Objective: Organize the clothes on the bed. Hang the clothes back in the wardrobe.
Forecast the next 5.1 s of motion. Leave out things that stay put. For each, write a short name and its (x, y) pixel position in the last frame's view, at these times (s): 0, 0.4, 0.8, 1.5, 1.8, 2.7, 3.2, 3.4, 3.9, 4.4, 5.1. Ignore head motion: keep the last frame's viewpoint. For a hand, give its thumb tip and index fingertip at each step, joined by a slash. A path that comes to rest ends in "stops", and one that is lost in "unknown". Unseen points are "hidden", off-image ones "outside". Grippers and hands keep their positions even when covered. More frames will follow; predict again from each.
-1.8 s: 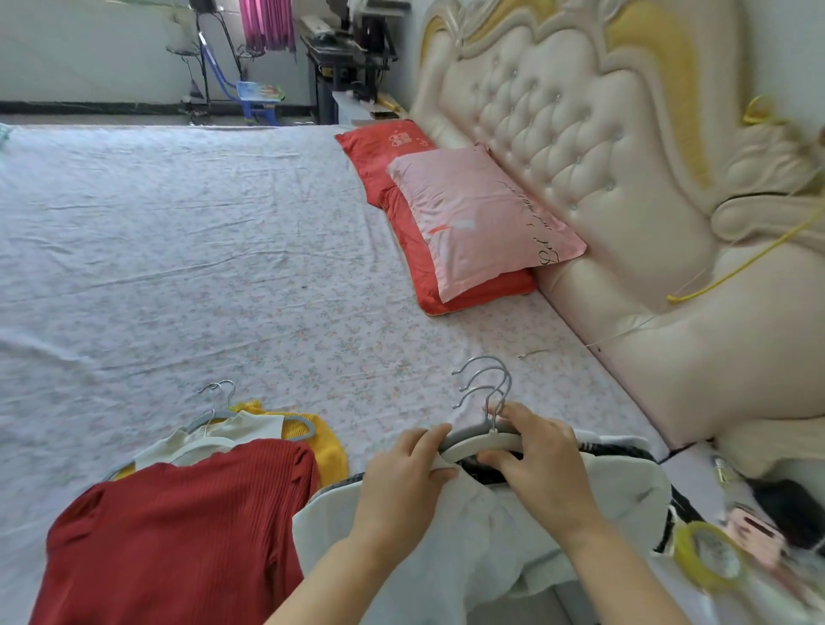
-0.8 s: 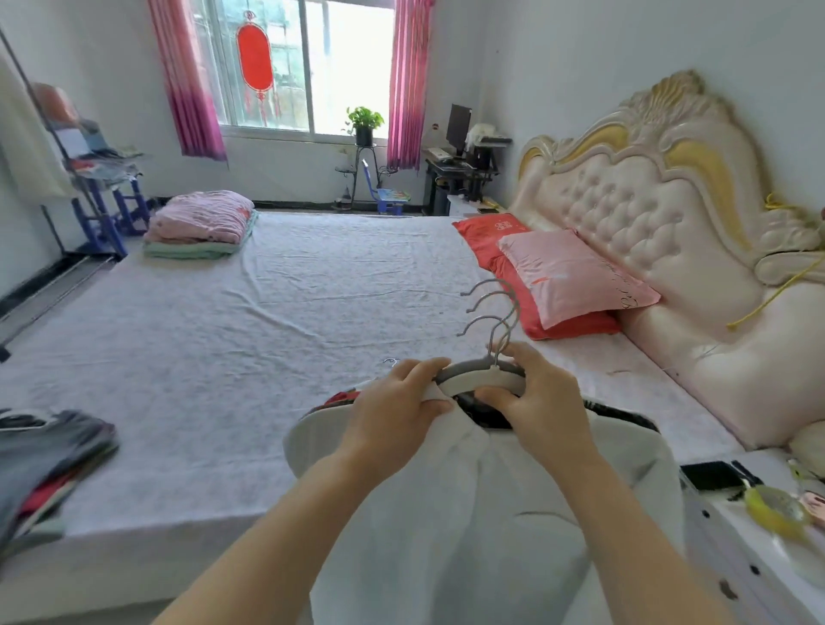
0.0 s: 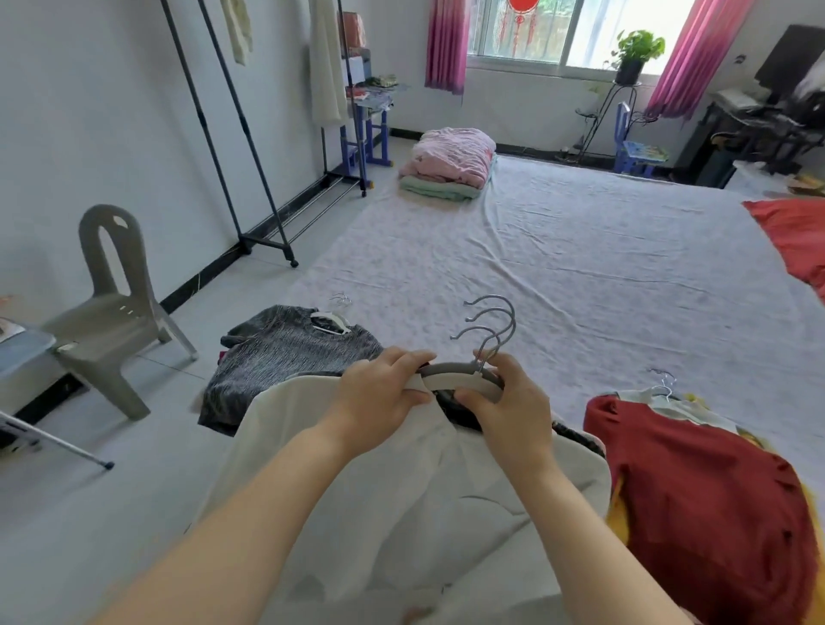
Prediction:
bunch of shirts on hangers with white shirt on top: (419, 515) (438, 409) (458, 388) (499, 375) (483, 387) (473, 415) (473, 415) (473, 415) (468, 416) (468, 419) (451, 375)
left hand: (428, 384)/(429, 345) (451, 316)/(455, 293) (480, 293)/(488, 276) (509, 287)/(513, 274) (493, 310)/(493, 292) (415, 325)/(414, 311) (341, 351)/(345, 333) (333, 378)/(339, 357) (362, 408)/(378, 388) (360, 391)/(367, 372) (301, 321)/(307, 308)
right hand: (458, 391)/(473, 354) (471, 322)/(486, 298) (499, 301)/(510, 280) (524, 292)/(531, 279) (507, 309)/(518, 303) (446, 337)/(457, 329) (350, 370)/(368, 359) (336, 396)/(357, 382) (393, 407)/(398, 390) (381, 408)/(391, 392) (329, 327)/(336, 319)

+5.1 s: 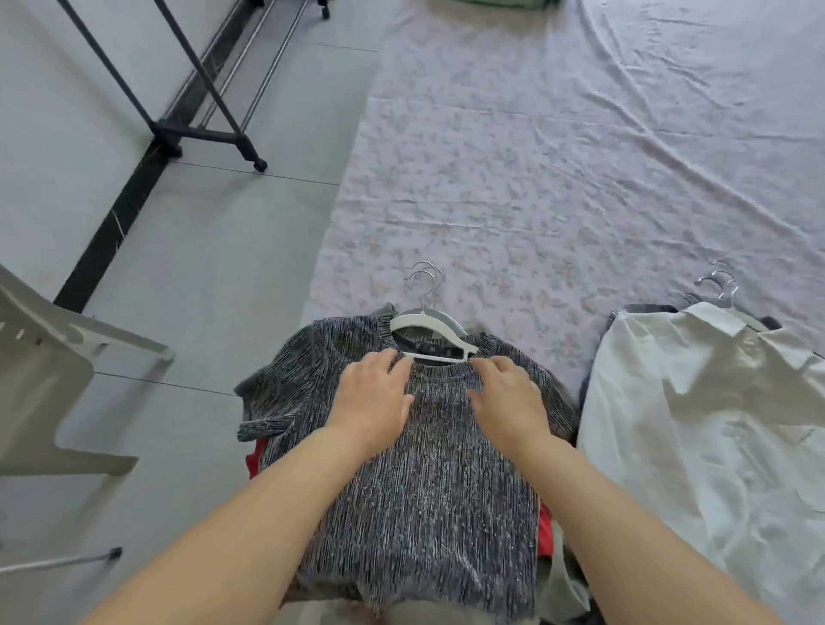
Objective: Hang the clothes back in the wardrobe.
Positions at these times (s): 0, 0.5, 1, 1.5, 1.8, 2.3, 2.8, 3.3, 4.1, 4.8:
gray speckled short-sleeve top on hanger: (419, 470) (397, 436) (359, 445) hidden hidden hidden hidden hidden hidden hidden
left hand: (414, 387)/(409, 346) (381, 351)/(377, 315) (325, 351)/(320, 306) unknown
right hand: (471, 383)/(472, 354) (444, 320)/(449, 321) (387, 365)/(380, 329) unknown

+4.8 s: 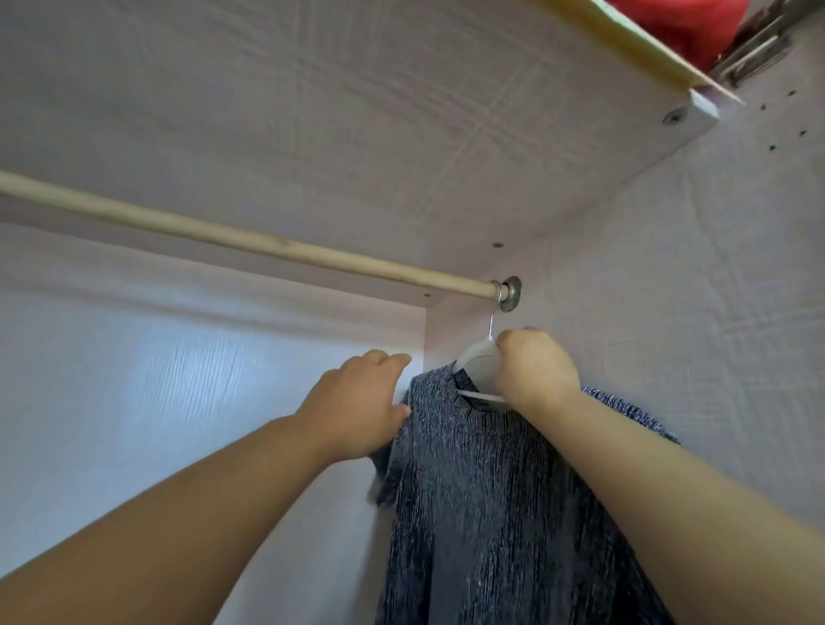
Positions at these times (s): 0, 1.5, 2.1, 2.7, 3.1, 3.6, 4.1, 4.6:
gray speckled short-sleeve top on hanger: (496, 515) (529, 565) stops

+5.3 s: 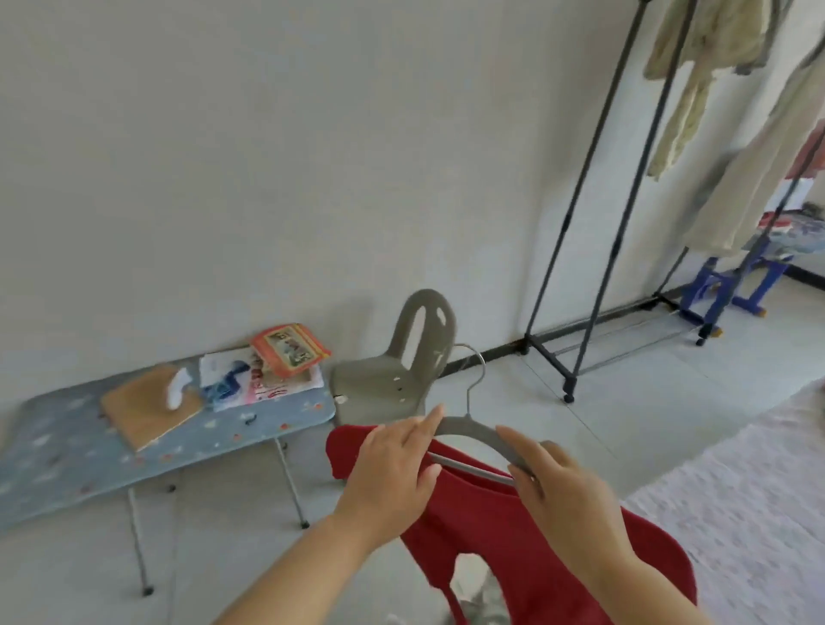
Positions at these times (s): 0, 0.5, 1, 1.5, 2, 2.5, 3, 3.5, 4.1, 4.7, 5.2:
red short-sleeve top on hanger: (503, 535) outside hidden hidden hidden hidden hidden hidden hidden hidden hidden
left hand: (438, 454)/(439, 393) outside unknown
right hand: (510, 467)/(494, 427) outside unknown

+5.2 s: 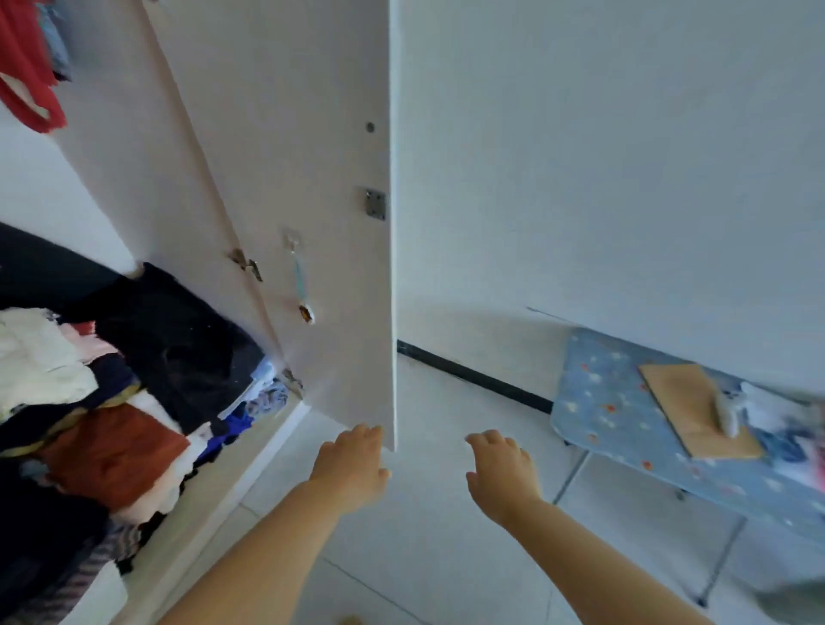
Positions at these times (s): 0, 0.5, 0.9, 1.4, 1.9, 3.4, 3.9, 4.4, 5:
left hand: (387, 458)/(379, 422) outside outside unknown
right hand: (470, 461)/(466, 432) outside unknown

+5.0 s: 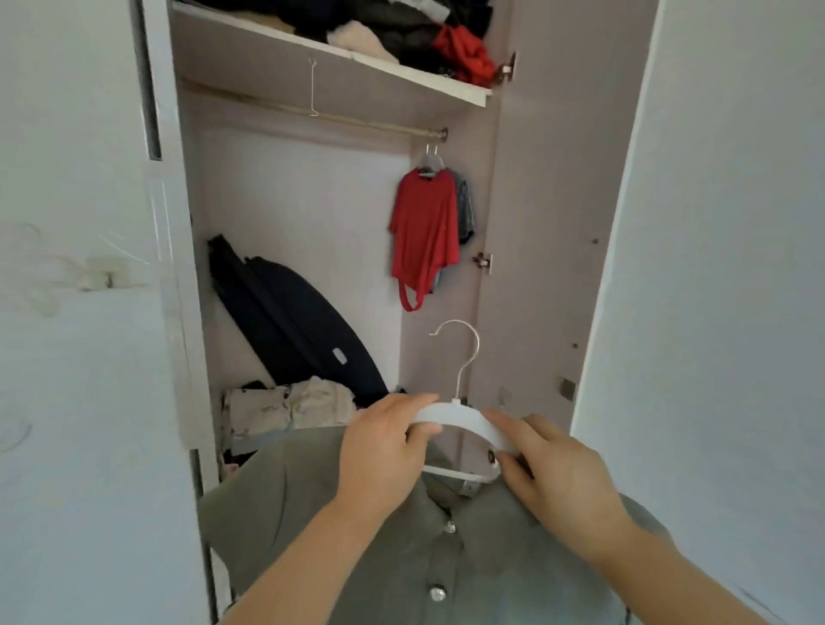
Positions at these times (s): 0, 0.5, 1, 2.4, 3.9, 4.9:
olive buttoned blouse on hanger: (445, 554) (392, 373) (394, 301) (399, 207) (408, 232) hidden
left hand: (432, 424)/(434, 397) (361, 301)/(358, 285) (375, 247)/(373, 234) (372, 169)/(371, 153) (369, 356)/(363, 344) outside
right hand: (496, 465)/(480, 421) (403, 298)/(388, 274) (403, 245)/(393, 227) (412, 159)/(408, 150) (394, 359)/(389, 343) outside

